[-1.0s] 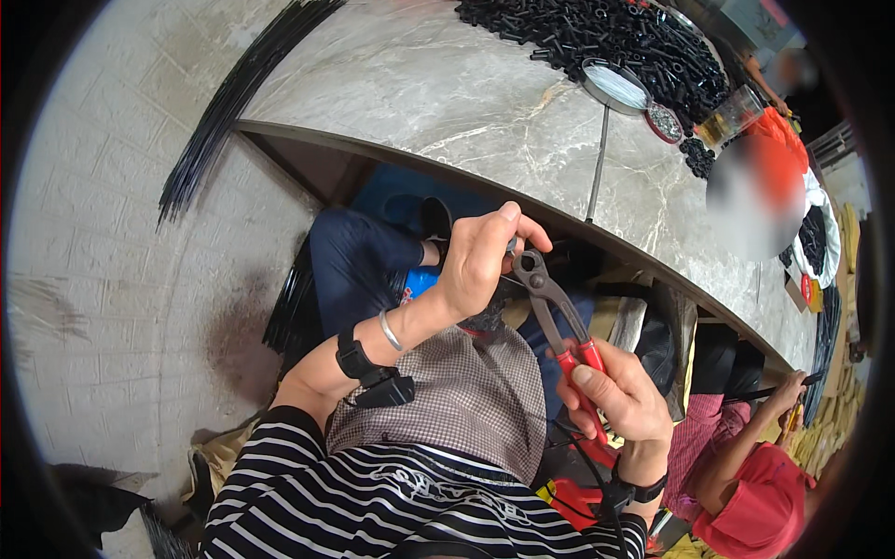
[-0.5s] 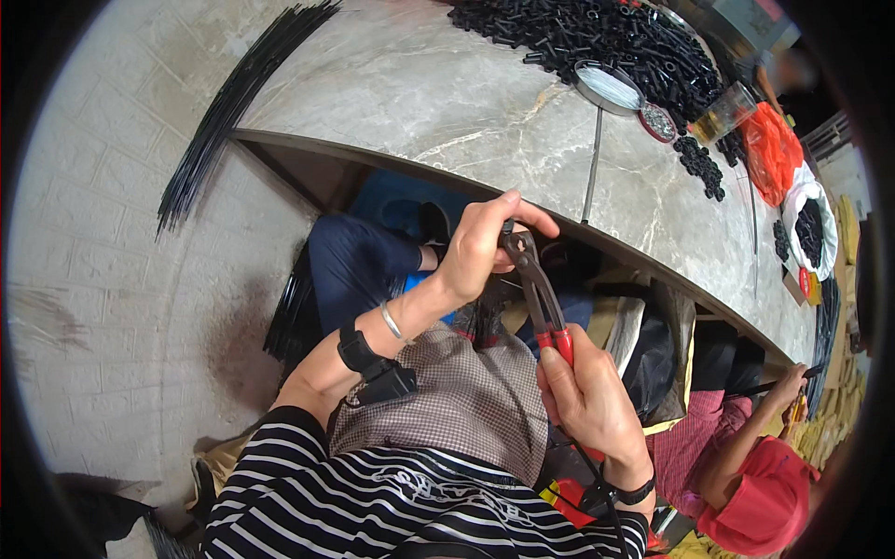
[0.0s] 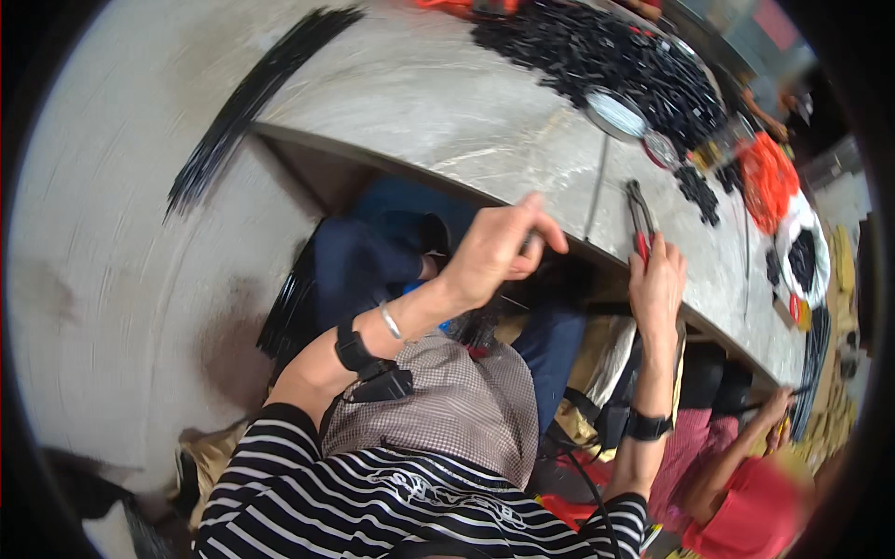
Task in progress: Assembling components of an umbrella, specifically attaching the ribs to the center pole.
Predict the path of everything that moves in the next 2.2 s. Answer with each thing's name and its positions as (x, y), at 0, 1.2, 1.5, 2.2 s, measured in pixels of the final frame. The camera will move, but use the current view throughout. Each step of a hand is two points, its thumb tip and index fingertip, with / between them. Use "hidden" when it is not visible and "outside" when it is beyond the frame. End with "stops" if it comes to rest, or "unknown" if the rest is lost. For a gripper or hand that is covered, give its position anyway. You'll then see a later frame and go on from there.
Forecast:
red-handled pliers: (643, 235) (631, 241) (659, 260) (659, 260)
black umbrella rib and pole assembly: (487, 316) hidden hidden (653, 294)
left hand: (529, 198)/(559, 246) (536, 212)/(551, 272) (561, 226)/(570, 282) (589, 326)/(602, 243)
right hand: (641, 258)/(661, 232) (649, 221)/(675, 190) (679, 222)/(708, 202) (737, 312)/(734, 290)

